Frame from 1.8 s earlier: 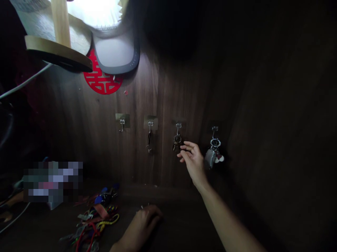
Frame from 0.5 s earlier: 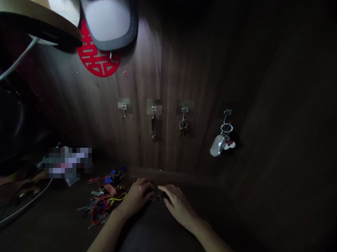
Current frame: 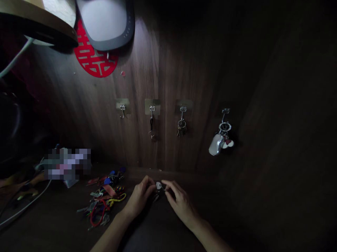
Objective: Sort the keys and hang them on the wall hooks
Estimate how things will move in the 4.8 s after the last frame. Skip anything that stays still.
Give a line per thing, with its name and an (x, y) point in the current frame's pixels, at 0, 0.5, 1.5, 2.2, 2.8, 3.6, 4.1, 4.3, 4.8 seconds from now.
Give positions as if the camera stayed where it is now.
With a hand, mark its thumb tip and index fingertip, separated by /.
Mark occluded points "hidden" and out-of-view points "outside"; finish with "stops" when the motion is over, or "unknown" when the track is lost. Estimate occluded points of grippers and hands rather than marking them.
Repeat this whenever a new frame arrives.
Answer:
bunch of silver keys: (158, 189) (161, 185) (177, 181) (187, 132) stops
left hand: (156, 185)/(154, 189) (157, 182)/(156, 182) (164, 197)/(169, 200) (162, 199)/(167, 201) (162, 200)/(167, 200) (161, 204)/(168, 204) (131, 183)/(130, 176) (145, 190)/(147, 182) (135, 183)/(132, 174)
right hand: (168, 192)/(161, 183) (171, 187)/(167, 180) (181, 175)/(181, 170) (190, 121)/(192, 116) (186, 120)/(188, 116) (177, 179)/(177, 174) (174, 182)/(173, 179) stops

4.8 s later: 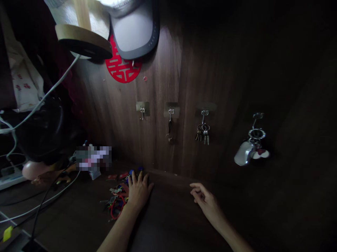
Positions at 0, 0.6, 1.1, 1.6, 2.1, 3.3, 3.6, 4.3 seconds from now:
blue fob with metal clasp: hidden hidden hidden (184, 196) (182, 198) (159, 148) (155, 135) (142, 128)
blue fob with small keys: hidden (183, 189) (180, 193) (171, 188) stops
left hand: (151, 184)/(148, 175) (179, 210)/(189, 211) (174, 200)/(175, 199) (180, 201)/(182, 193) (181, 196)/(183, 201) (160, 142)/(160, 140) (158, 129)/(156, 127) (145, 125)/(142, 124)
right hand: (192, 191)/(190, 188) (192, 194)/(187, 188) (189, 199)/(180, 194) (186, 195)/(183, 187) (184, 195)/(182, 189) (185, 194)/(182, 192) stops

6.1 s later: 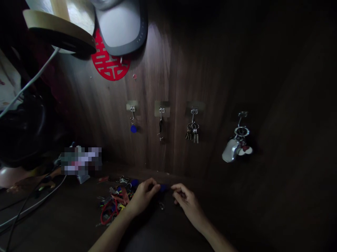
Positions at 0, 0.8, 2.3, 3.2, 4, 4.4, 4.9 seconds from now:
key ring with red tag: (159, 192) (161, 206) (174, 198) (171, 195) (170, 194) (149, 171) (130, 136)
left hand: (160, 184)/(157, 191) (158, 205)/(158, 200) (156, 181)/(158, 183) (172, 213)/(174, 185) (168, 188)/(169, 194) (150, 170)/(150, 174) (129, 130)/(130, 131)
right hand: (174, 192)/(171, 190) (170, 207)/(158, 194) (176, 189)/(173, 178) (172, 195)/(171, 182) (173, 190)/(173, 183) (177, 186)/(173, 183) (176, 188)/(172, 185)

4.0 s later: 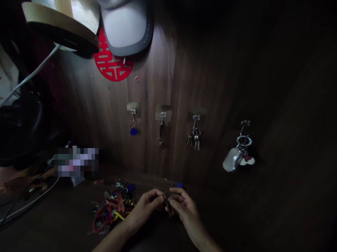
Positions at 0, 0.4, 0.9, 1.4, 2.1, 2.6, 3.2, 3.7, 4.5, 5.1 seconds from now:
key ring with red tag: (168, 204) (147, 178) (129, 141) (134, 132) (134, 144) stops
blue fob with small keys: (178, 186) (178, 186) (178, 186) (178, 186) (180, 187) (177, 189) (170, 201) (175, 200) (154, 185) (142, 185)
left hand: (166, 196)/(167, 203) (148, 176)/(148, 180) (129, 134)/(129, 134) (132, 126)/(132, 127) (143, 163)/(144, 162) (164, 195)/(169, 193) (168, 203)/(171, 202) (174, 198)/(175, 191) (156, 177)/(155, 181) (146, 169)/(149, 165)
right hand: (171, 199)/(171, 191) (175, 194)/(171, 190) (174, 196)/(170, 192) (175, 196)/(170, 192) (188, 188)/(185, 186) (183, 198)/(179, 180) (175, 202)/(169, 188) (178, 193)/(175, 185) (176, 194)/(170, 191) (176, 196)/(171, 196)

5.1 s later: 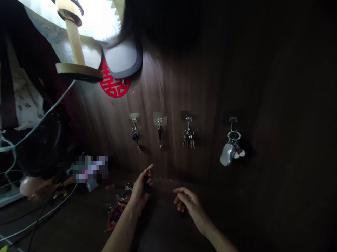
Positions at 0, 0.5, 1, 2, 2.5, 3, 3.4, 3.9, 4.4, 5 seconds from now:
blue fob with small keys: (147, 184) (134, 146) (134, 136) (134, 144) stops
bunch of blue fobs and key: (139, 190) (139, 190) (139, 190) (139, 190) (139, 190) (139, 190) (139, 190) (168, 194) (170, 200) (172, 208)
left hand: (149, 169)/(152, 165) (135, 142)/(132, 142) (133, 129)/(131, 130) (124, 137)/(134, 136) (122, 149)/(132, 148) (128, 181)/(129, 179) (143, 201)/(144, 197) (168, 209)/(173, 207) (155, 198)/(162, 192) (164, 208)/(172, 200)
right hand: (177, 191)/(174, 193) (176, 192)/(173, 195) (175, 192)/(173, 196) (176, 193)/(173, 196) (175, 194)/(172, 197) (173, 196)/(171, 200) (172, 197)/(170, 200) (179, 190)/(177, 192) (175, 197)/(171, 190) (173, 206)/(165, 196)

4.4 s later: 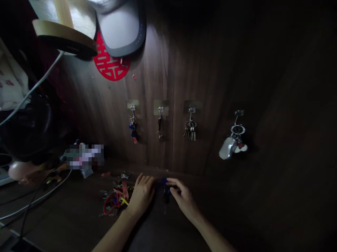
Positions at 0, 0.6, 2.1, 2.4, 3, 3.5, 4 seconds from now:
bunch of blue fobs and key: (166, 189) (167, 197) (167, 193) (162, 185) (161, 188) (162, 190) (163, 200)
left hand: (151, 187)/(158, 181) (159, 196)/(168, 189) (162, 186)/(161, 194) (159, 180)/(158, 188) (159, 183)/(159, 191) (160, 183)/(159, 190) (165, 189)/(165, 193)
right hand: (171, 187)/(167, 180) (169, 196)/(162, 186) (173, 185)/(172, 177) (174, 183)/(173, 178) (172, 189)/(169, 176) (171, 192)/(167, 177) (169, 191)/(167, 178)

